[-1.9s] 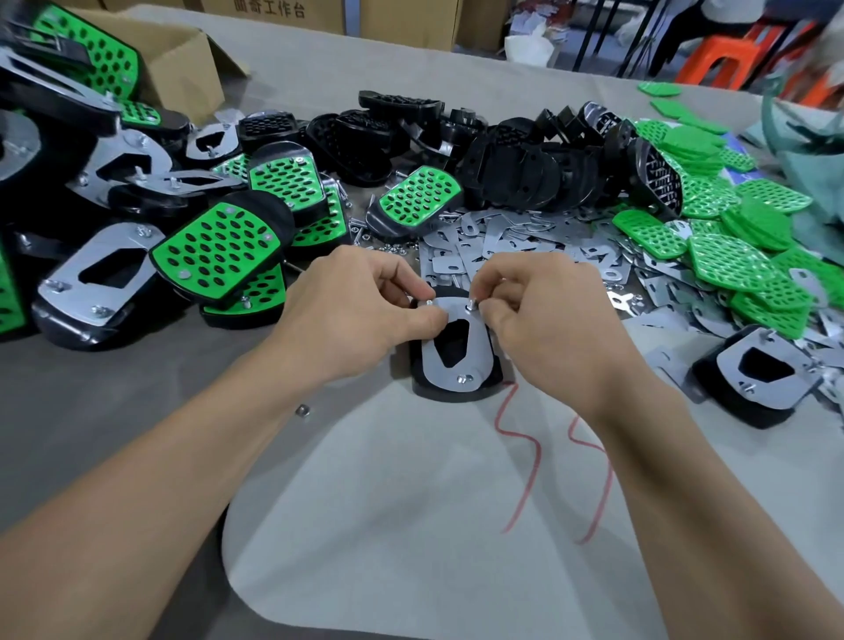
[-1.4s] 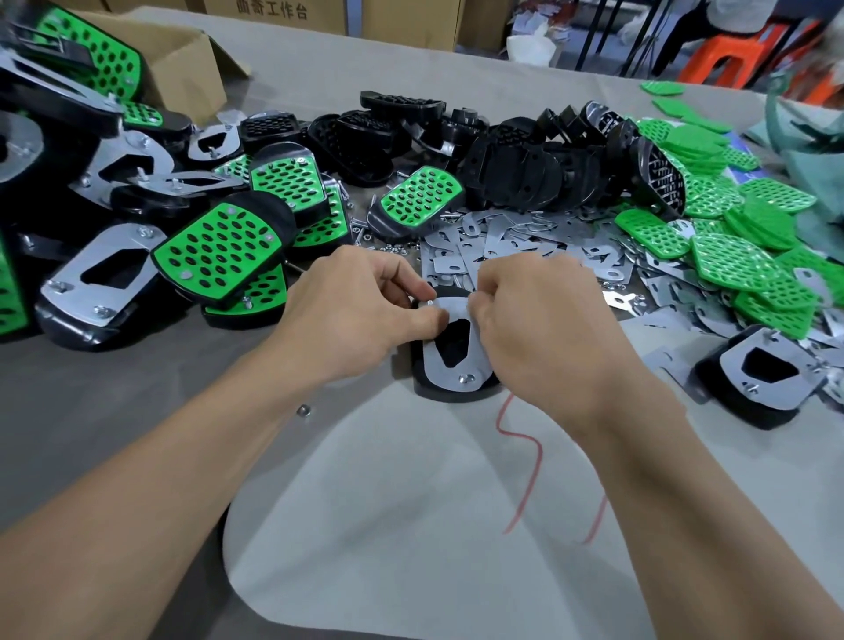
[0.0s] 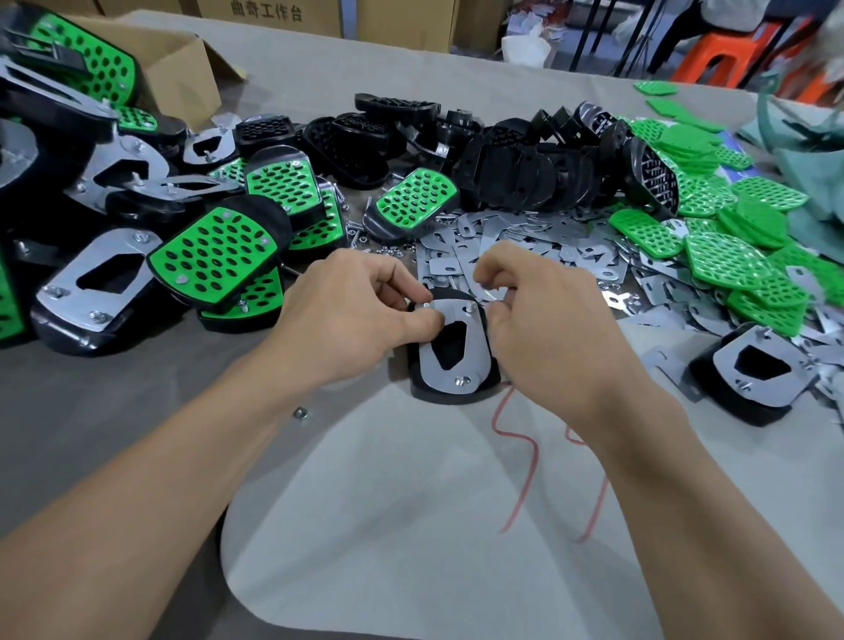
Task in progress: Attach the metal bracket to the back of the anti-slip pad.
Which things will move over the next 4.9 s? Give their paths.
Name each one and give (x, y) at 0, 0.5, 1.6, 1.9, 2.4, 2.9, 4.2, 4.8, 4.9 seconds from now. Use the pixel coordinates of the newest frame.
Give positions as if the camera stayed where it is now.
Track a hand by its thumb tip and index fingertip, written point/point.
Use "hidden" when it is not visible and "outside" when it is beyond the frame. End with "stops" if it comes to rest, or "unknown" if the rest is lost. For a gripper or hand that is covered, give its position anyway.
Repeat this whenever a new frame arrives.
right hand: (507, 306)/(482, 292) (510, 314)/(474, 320) (477, 299)/(463, 305) (484, 329)/(468, 307) (485, 306)/(472, 303) (490, 316)/(477, 301) (476, 335)/(464, 301) (503, 331)/(485, 311) (499, 323)/(485, 310)

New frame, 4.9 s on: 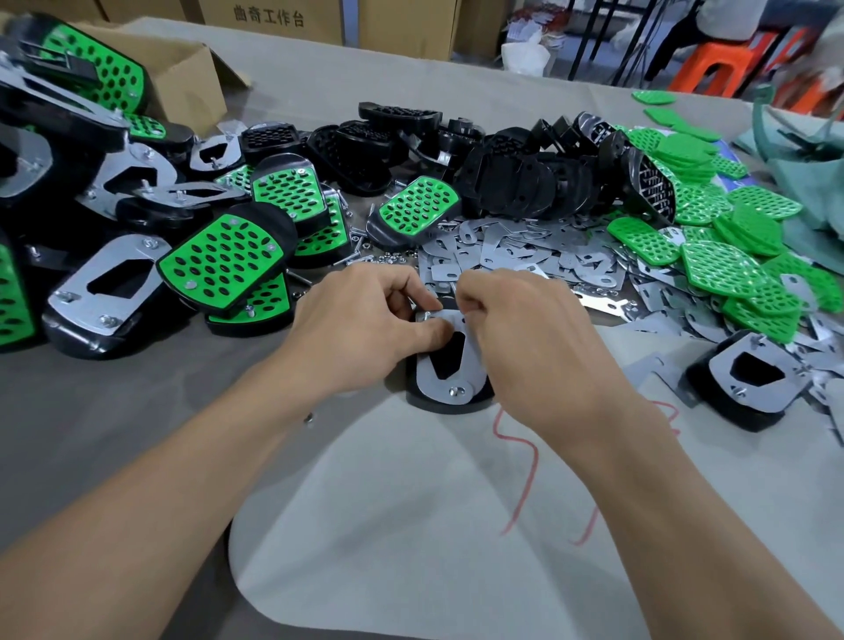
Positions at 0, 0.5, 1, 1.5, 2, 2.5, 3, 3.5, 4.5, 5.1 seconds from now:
small silver nut: hidden hidden hidden hidden (456, 275) (415, 311) (419, 313) (421, 312) (416, 317) (417, 320)
left hand: (453, 322)/(433, 306) (452, 322)/(437, 303) (442, 317)/(417, 303) (409, 340)/(427, 308) (422, 325)/(427, 307) (434, 324)/(430, 311) (436, 330)/(435, 307) (436, 331)/(436, 301) (437, 335)/(435, 309) (440, 341)/(438, 308)
right hand: (500, 329)/(487, 317) (485, 330)/(490, 336) (423, 257)/(389, 262) (408, 253)/(396, 248) (462, 269)/(451, 280) (420, 302)/(418, 305) (415, 278)/(449, 319) (438, 285)/(436, 308) (421, 302)/(415, 310) (422, 297)/(427, 318)

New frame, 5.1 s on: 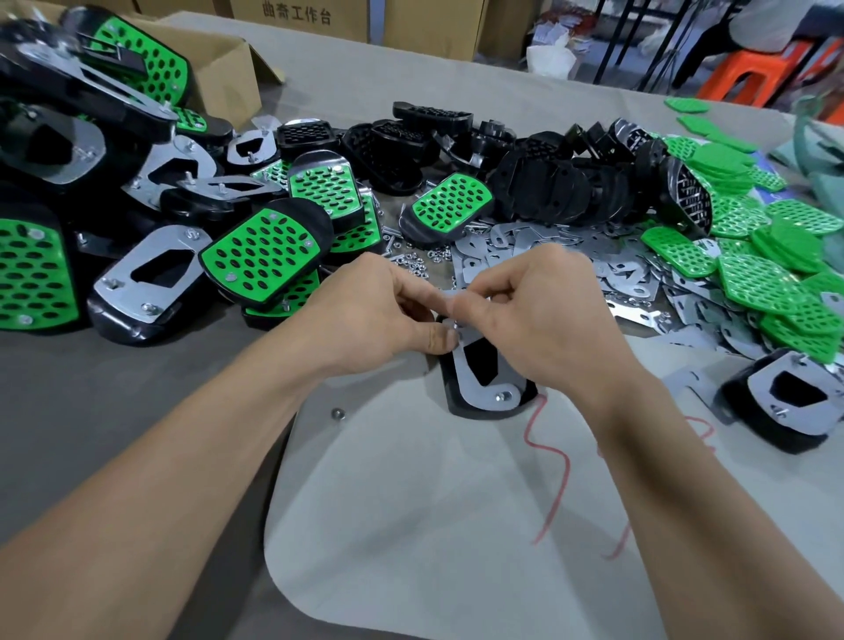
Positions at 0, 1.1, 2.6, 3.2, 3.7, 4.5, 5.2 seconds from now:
small silver nut: (451, 322) (451, 328) (461, 329) (460, 328) (462, 327) (467, 328) (471, 328)
right hand: (457, 299)/(460, 320) (455, 322)/(462, 325) (467, 307)/(461, 316) (493, 289)/(471, 290) (474, 326)/(468, 298) stops

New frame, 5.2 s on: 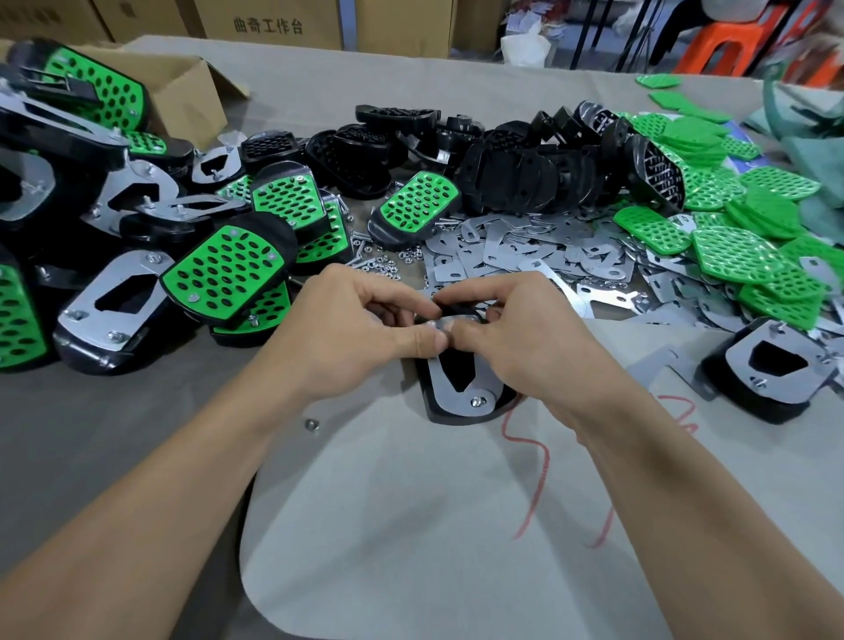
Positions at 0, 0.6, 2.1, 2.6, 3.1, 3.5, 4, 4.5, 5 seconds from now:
small silver nut: (439, 327) (437, 327) (438, 329) (435, 304) (432, 277) (434, 286) (446, 305) (435, 325) (428, 324)
left hand: (452, 337)/(441, 312) (432, 327)/(433, 320) (428, 322)/(433, 326) (437, 314)/(422, 334) (434, 260)/(423, 282) (431, 263)/(437, 304) (439, 335)/(456, 298) (448, 338)/(458, 305) (452, 339)/(456, 307)
right hand: (444, 322)/(433, 297) (449, 323)/(435, 296) (444, 325)/(440, 294) (435, 327)/(439, 295) (443, 307)/(444, 273) (436, 288)/(434, 284) (448, 309)/(445, 301) (436, 324)/(429, 318) (429, 319)/(421, 324)

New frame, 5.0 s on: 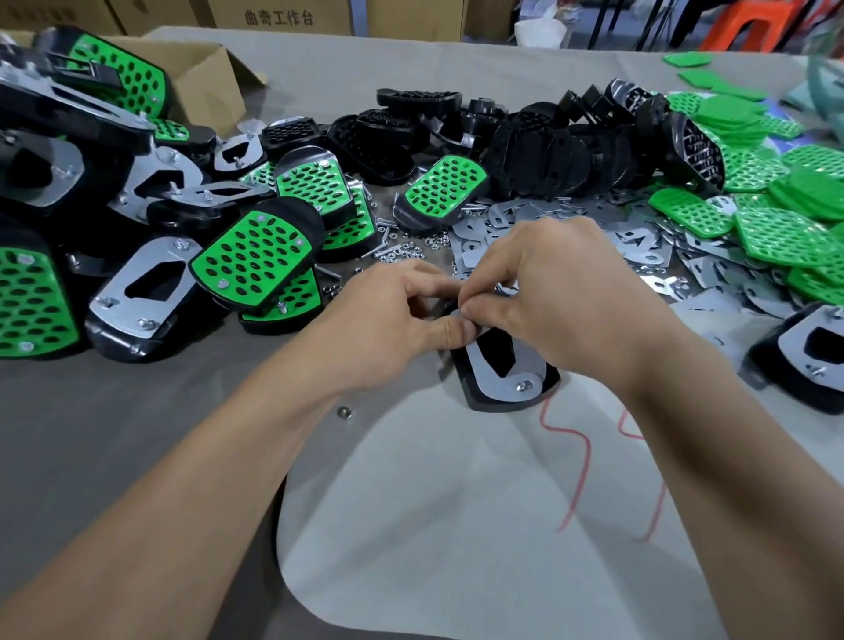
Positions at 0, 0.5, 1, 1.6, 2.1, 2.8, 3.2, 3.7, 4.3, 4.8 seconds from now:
small silver nut: (460, 310) (467, 311) (461, 312) (472, 315) (471, 315) (471, 315) (475, 318) (464, 317) stops
right hand: (462, 305)/(453, 311) (505, 295)/(452, 300) (466, 307)/(458, 310) (509, 296)/(472, 316) (539, 303)/(490, 327) (531, 315)/(454, 301) (525, 312)/(474, 327) (470, 314)/(458, 314) (468, 316)/(456, 326) (462, 313)/(455, 322)

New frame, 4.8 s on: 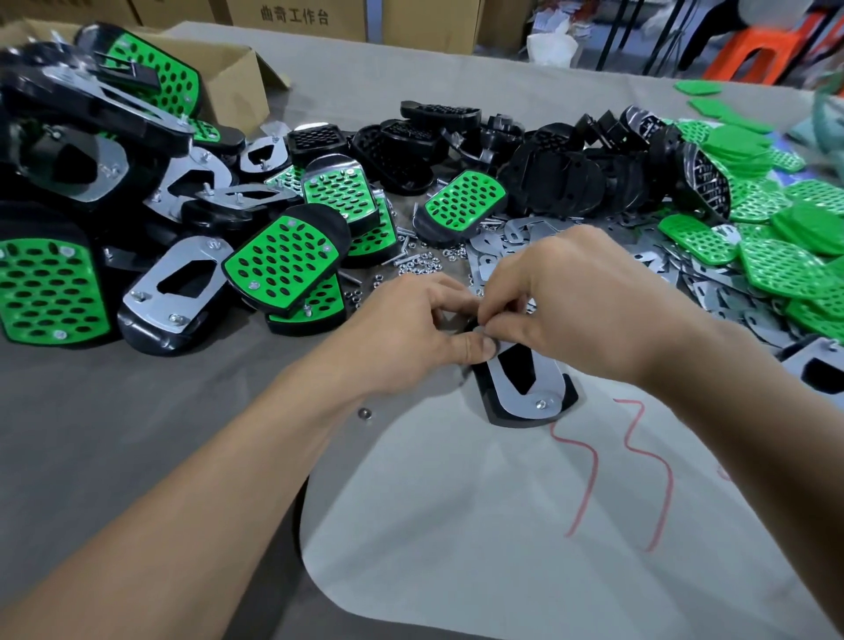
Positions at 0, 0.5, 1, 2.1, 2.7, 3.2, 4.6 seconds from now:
black anti-slip pad with silver metal bracket: (521, 369) (519, 371) (522, 371) (514, 377) (521, 369) (523, 370) (518, 337)
small silver nut: (481, 329) (481, 329) (481, 329) hidden hidden (535, 296) hidden
left hand: (502, 345)/(505, 320) (495, 348)/(497, 325) (507, 346)/(502, 334) (497, 345)/(506, 318) (501, 345)/(506, 301) (501, 346)/(506, 302) (500, 320)/(523, 306)
right hand: (482, 325)/(475, 332) (470, 318)/(495, 336) (486, 325)/(501, 338) (509, 313)/(503, 324) (532, 285)/(529, 286) (530, 304)/(532, 291) (526, 275)/(530, 273)

